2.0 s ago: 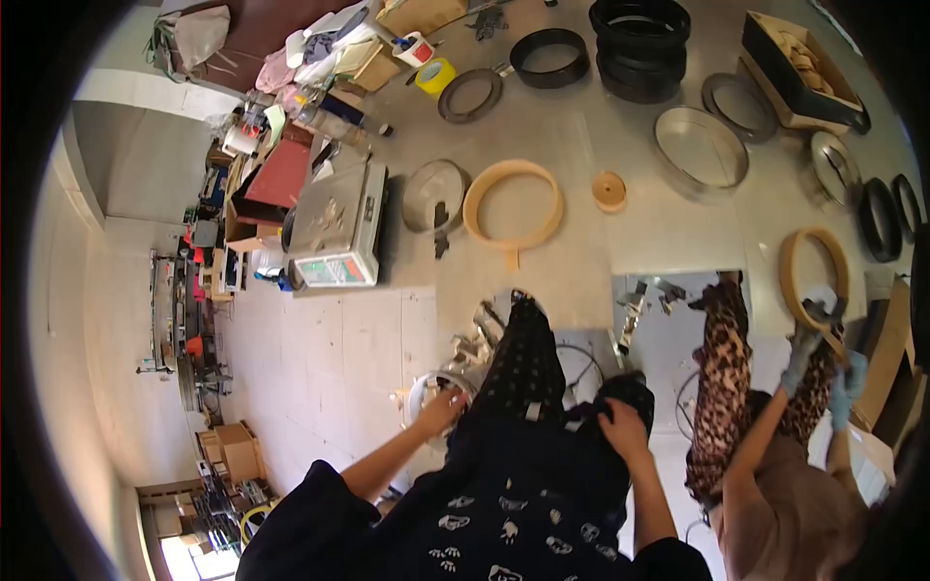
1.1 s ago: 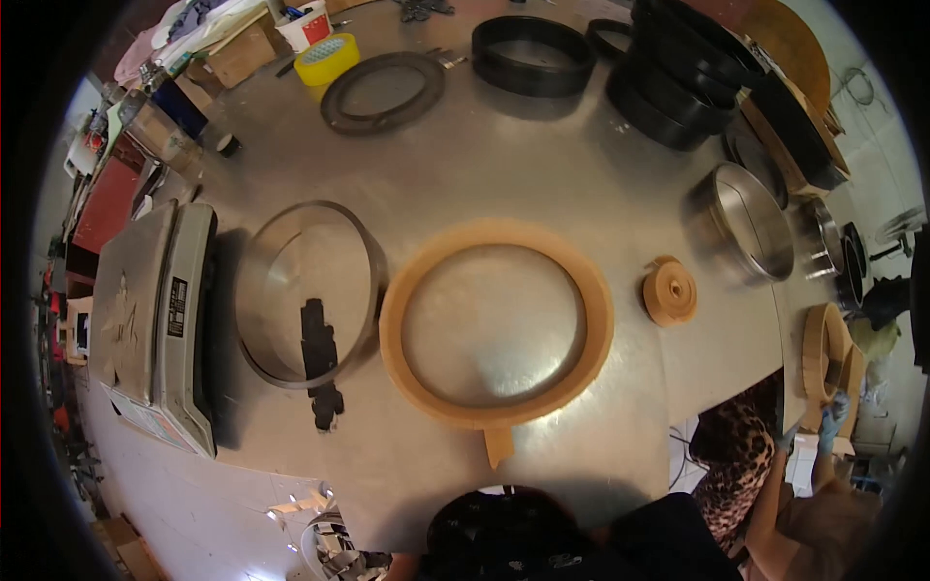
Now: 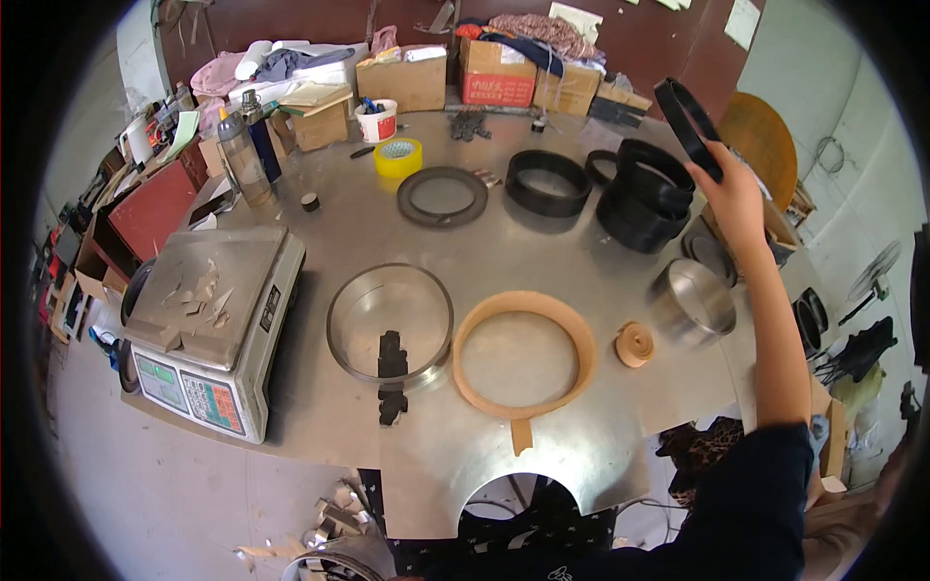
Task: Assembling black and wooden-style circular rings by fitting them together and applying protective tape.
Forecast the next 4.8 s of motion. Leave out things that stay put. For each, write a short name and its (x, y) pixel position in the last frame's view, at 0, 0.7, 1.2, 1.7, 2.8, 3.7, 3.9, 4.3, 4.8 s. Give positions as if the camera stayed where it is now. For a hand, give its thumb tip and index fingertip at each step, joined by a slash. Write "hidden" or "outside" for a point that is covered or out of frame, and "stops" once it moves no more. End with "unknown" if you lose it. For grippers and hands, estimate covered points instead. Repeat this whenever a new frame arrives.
black plastic ring: (689, 131) outside outside (567, 445) (518, 343) (538, 350) (537, 350) (544, 366) (540, 364)
left hand: outside outside outside (530, 384)/(502, 369) (471, 305)/(453, 296) (488, 317)/(475, 306) (489, 314)/(469, 308) (532, 355)/(512, 320) (501, 466)/(512, 455)
right hand: (693, 166)/(706, 146) outside outside/(755, 569) (631, 393)/(638, 380) (554, 294)/(559, 286) (574, 307)/(584, 300) (569, 304)/(576, 298) (592, 361)/(587, 318) (580, 420)/(571, 405)

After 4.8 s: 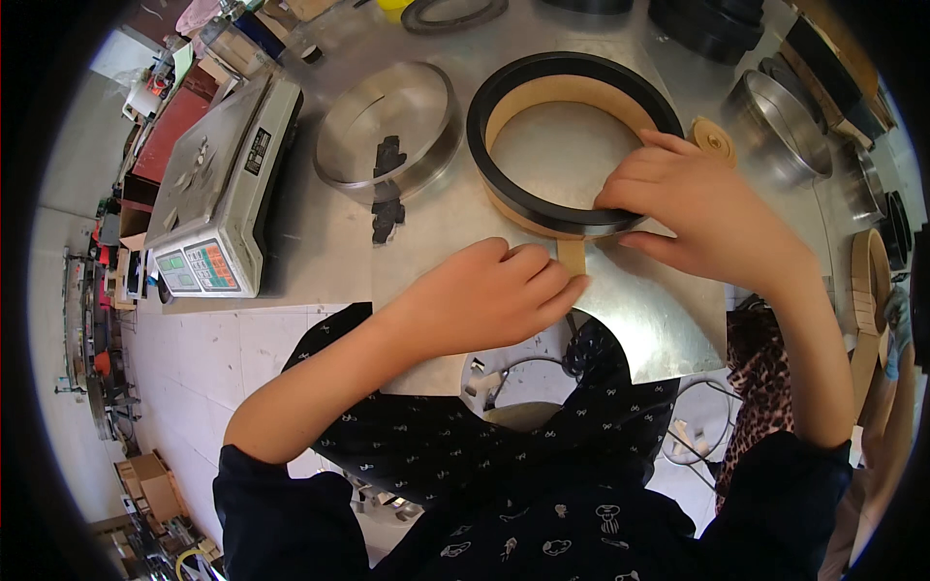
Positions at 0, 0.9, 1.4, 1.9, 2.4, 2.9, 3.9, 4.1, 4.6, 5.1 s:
left hand: (529, 297)/(544, 281) (562, 238)/(554, 236) (555, 212)/(547, 183) (563, 228)/(563, 208) (568, 229)/(564, 203) (570, 230)/(569, 201) (577, 235)/(574, 210) (570, 238)/(565, 216) stops
right hand: (639, 232)/(623, 204) (638, 228)/(620, 200) (638, 220)/(633, 196) (614, 232)/(610, 210) (591, 232)/(604, 201) (605, 226)/(608, 200) (760, 282)/(695, 233) (794, 340)/(733, 309) (805, 384)/(753, 365) (787, 394)/(754, 361)

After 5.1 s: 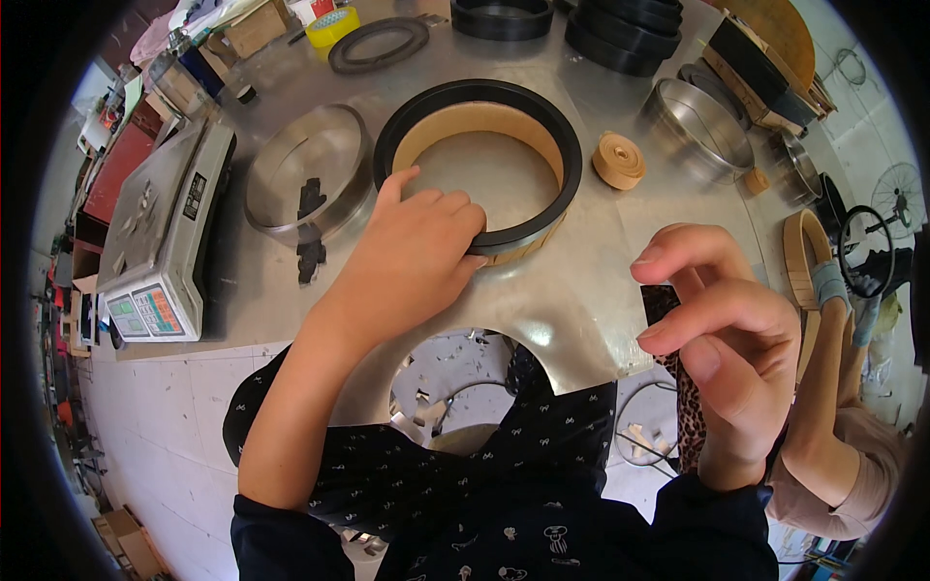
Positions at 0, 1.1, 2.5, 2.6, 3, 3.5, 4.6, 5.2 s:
tan wooden-style ring: (478, 182) (475, 185) (486, 186) (483, 191) (488, 195) (465, 198) (479, 199) (479, 198)
black plastic ring: (478, 167) (475, 169) (486, 173) (484, 173) (492, 181) (468, 185) (483, 185) (480, 185)
left hand: (474, 259)/(470, 239) (475, 261)/(469, 237) (477, 270)/(465, 246) (476, 270)/(466, 248) (467, 280)/(455, 253) (458, 275)/(452, 249) (464, 275)/(465, 246) (481, 282)/(460, 257)
right hand: (686, 383)/(646, 356) (573, 162)/(585, 139) (473, 115)/(483, 103) (424, 124)/(425, 110) (430, 150)/(429, 140) (477, 231)/(480, 190) (570, 256)/(558, 229) (593, 206)/(578, 189)

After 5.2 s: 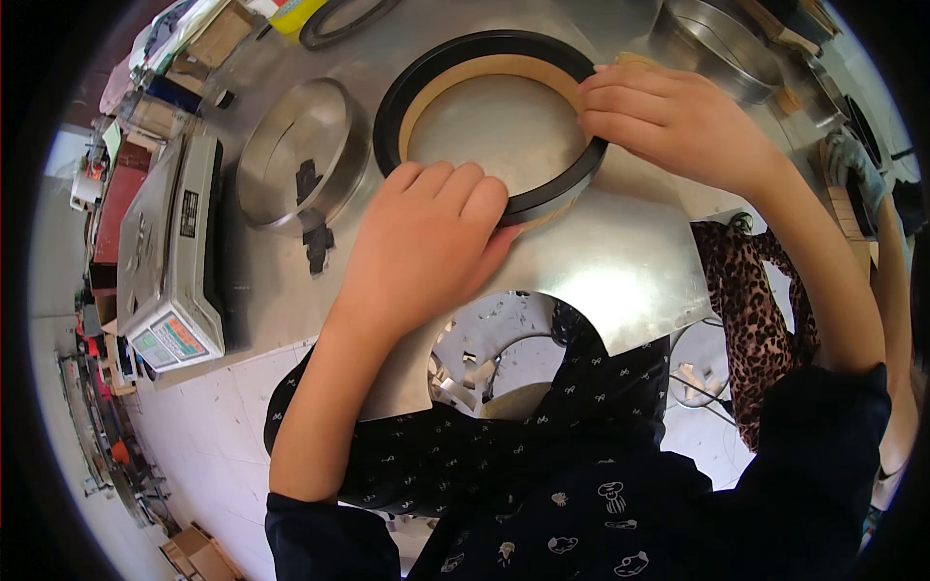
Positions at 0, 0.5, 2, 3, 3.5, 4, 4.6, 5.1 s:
tan wooden-style ring: (493, 141) (496, 138) (514, 142) (514, 142) (514, 142) (522, 152) (510, 150) (362, 217)
black plastic ring: (491, 126) (498, 130) (515, 152) (515, 152) (515, 152) (519, 159) (494, 170) (339, 253)
black plastic ring: outside outside outside outside (537, 132) (532, 143) (533, 132) (438, 170)
left hand: (511, 236)/(481, 211) (531, 246)/(504, 218) (404, 188)/(374, 175) (363, 140)/(360, 137) (431, 141)/(401, 157) (437, 160)/(417, 181) (425, 259)/(454, 258) (343, 245)/(418, 229)
right hand: (626, 134)/(606, 116) (624, 171)/(578, 127) outside unknown

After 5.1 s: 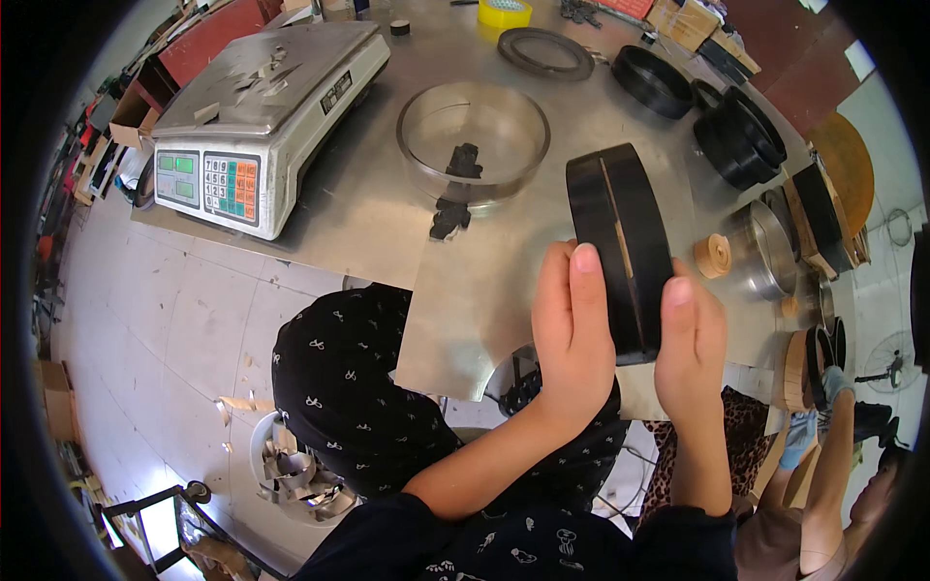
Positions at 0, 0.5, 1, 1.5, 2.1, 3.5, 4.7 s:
tan wooden-style ring: (622, 250) (603, 251) (619, 262) (612, 251) (607, 254) (612, 268) (592, 271)
black plastic ring: (600, 259) (582, 254) (591, 265) (590, 258) (586, 257) (606, 285) (570, 285)
black plastic ring: (644, 250) (619, 244) (627, 245) (607, 240) (594, 237) (620, 261) (596, 272)
left hand: (575, 250)/(606, 272) (549, 231)/(590, 242) (591, 291)/(618, 285) (557, 259)/(591, 292) (565, 277)/(601, 281) (498, 223)/(541, 217) (524, 247)/(589, 256)
right hand: (676, 273)/(662, 302) (652, 325)/(651, 321) (652, 258)/(657, 279) (652, 380)/(643, 314) (633, 291)/(637, 300) (712, 254)/(663, 255) (599, 323)/(638, 329)

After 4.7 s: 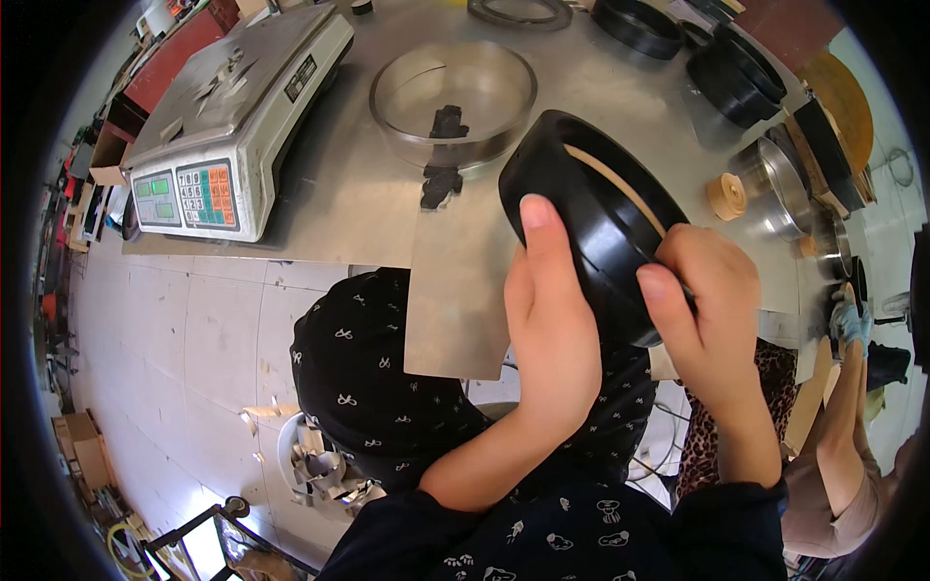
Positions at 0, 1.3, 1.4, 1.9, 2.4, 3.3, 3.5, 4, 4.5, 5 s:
tan wooden-style ring: (607, 221) (586, 232) (586, 231) hidden hidden hidden hidden hidden (624, 194) hidden
black plastic ring: (584, 240) (565, 243) (566, 241) (616, 250) (640, 260) (613, 238) (603, 240) (612, 250) (607, 204) (607, 205)
black plastic ring: (615, 219) (594, 225) (595, 222) (662, 233) (683, 245) (645, 217) (629, 218) (637, 230) (641, 182) (644, 190)
left hand: (525, 202)/(600, 205) (493, 229)/(589, 230) (500, 227)/(604, 232) (583, 261)/(660, 256) (655, 321)/(752, 320) (503, 140)/(626, 152) (482, 142)/(588, 153) (510, 152)/(595, 181) (543, 139)/(640, 149) (590, 192)/(636, 200)
right hand: (621, 280)/(665, 282) (602, 316)/(644, 299) (606, 310)/(641, 294) (675, 349)/(691, 324) (644, 132)/(598, 227) (660, 203)/(634, 332) (638, 257)/(641, 361) (621, 318)/(657, 367) (670, 224)/(649, 242) (685, 201)/(698, 261)

